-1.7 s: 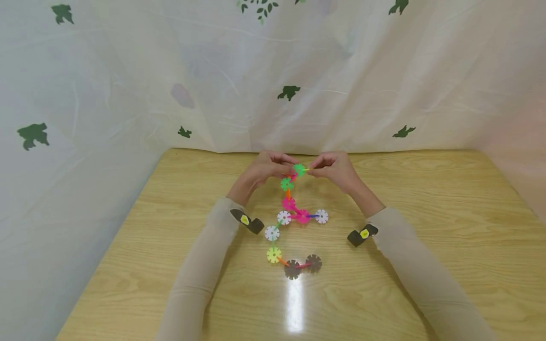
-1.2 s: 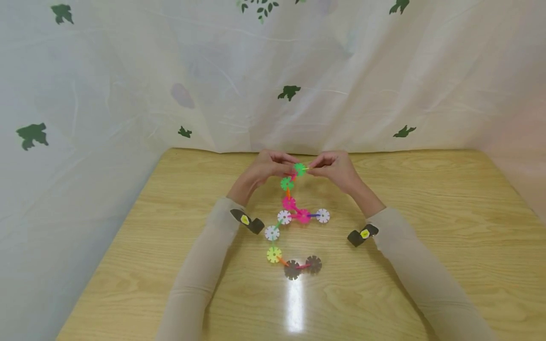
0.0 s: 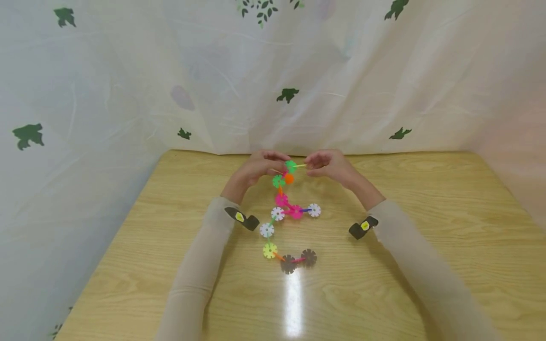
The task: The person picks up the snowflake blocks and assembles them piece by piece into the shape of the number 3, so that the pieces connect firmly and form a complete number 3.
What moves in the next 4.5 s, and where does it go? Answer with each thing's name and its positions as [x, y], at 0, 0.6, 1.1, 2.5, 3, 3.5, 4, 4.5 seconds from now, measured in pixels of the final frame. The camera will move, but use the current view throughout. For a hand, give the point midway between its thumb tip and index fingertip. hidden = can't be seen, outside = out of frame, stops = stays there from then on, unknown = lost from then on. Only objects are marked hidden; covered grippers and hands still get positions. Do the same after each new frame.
orange snowflake block: [289, 178] [289, 178] [289, 179] [302, 181] [307, 172] [310, 166] stops
right hand: [308, 168] [300, 177] [293, 178] [304, 178] [308, 167] [311, 162] stops

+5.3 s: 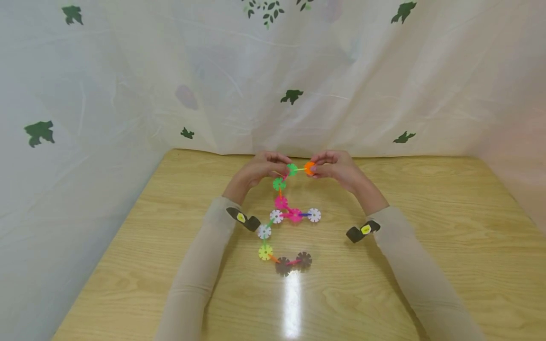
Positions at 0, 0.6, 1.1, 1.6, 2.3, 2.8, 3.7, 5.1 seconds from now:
orange snowflake block: [310, 170] [309, 169] [310, 169] [309, 168] [309, 168] [308, 168] [306, 168] [321, 166]

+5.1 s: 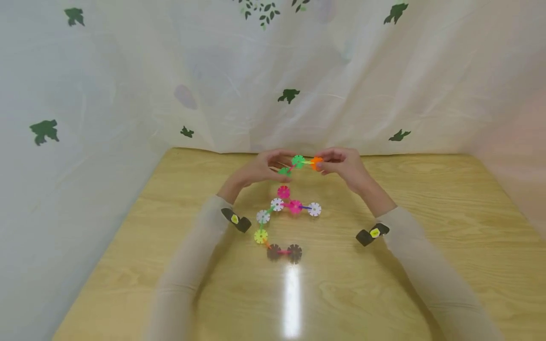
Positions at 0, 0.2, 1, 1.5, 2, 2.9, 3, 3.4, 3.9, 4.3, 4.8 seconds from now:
multicolored snowflake block assembly: [284, 192] [287, 190] [298, 188] [306, 190] [310, 196] [310, 196] [310, 196] [313, 197] [318, 202] stops
orange snowflake block: [317, 164] [321, 163] [338, 166] [352, 188] [353, 208] [353, 209] [353, 209] [352, 221] [346, 238] stops
left hand: [294, 168] [286, 176] [281, 200] [283, 189] [287, 188] [278, 192] [279, 193] [283, 187] [295, 182] [281, 179] [267, 202]
right hand: [317, 161] [320, 160] [337, 165] [351, 189] [354, 208] [348, 192] [346, 193] [349, 204] [352, 221] [350, 205] [337, 203]

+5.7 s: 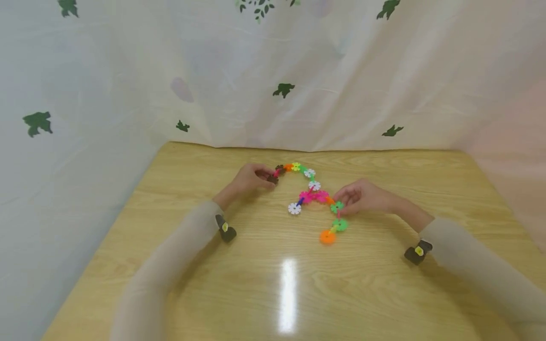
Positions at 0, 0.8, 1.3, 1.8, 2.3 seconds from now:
orange snowflake block: [328, 237] [310, 236] [303, 234] [296, 232] [295, 231]
left hand: [276, 181] [284, 173] stops
right hand: [338, 209] [333, 214] [330, 215] [326, 218] [326, 218]

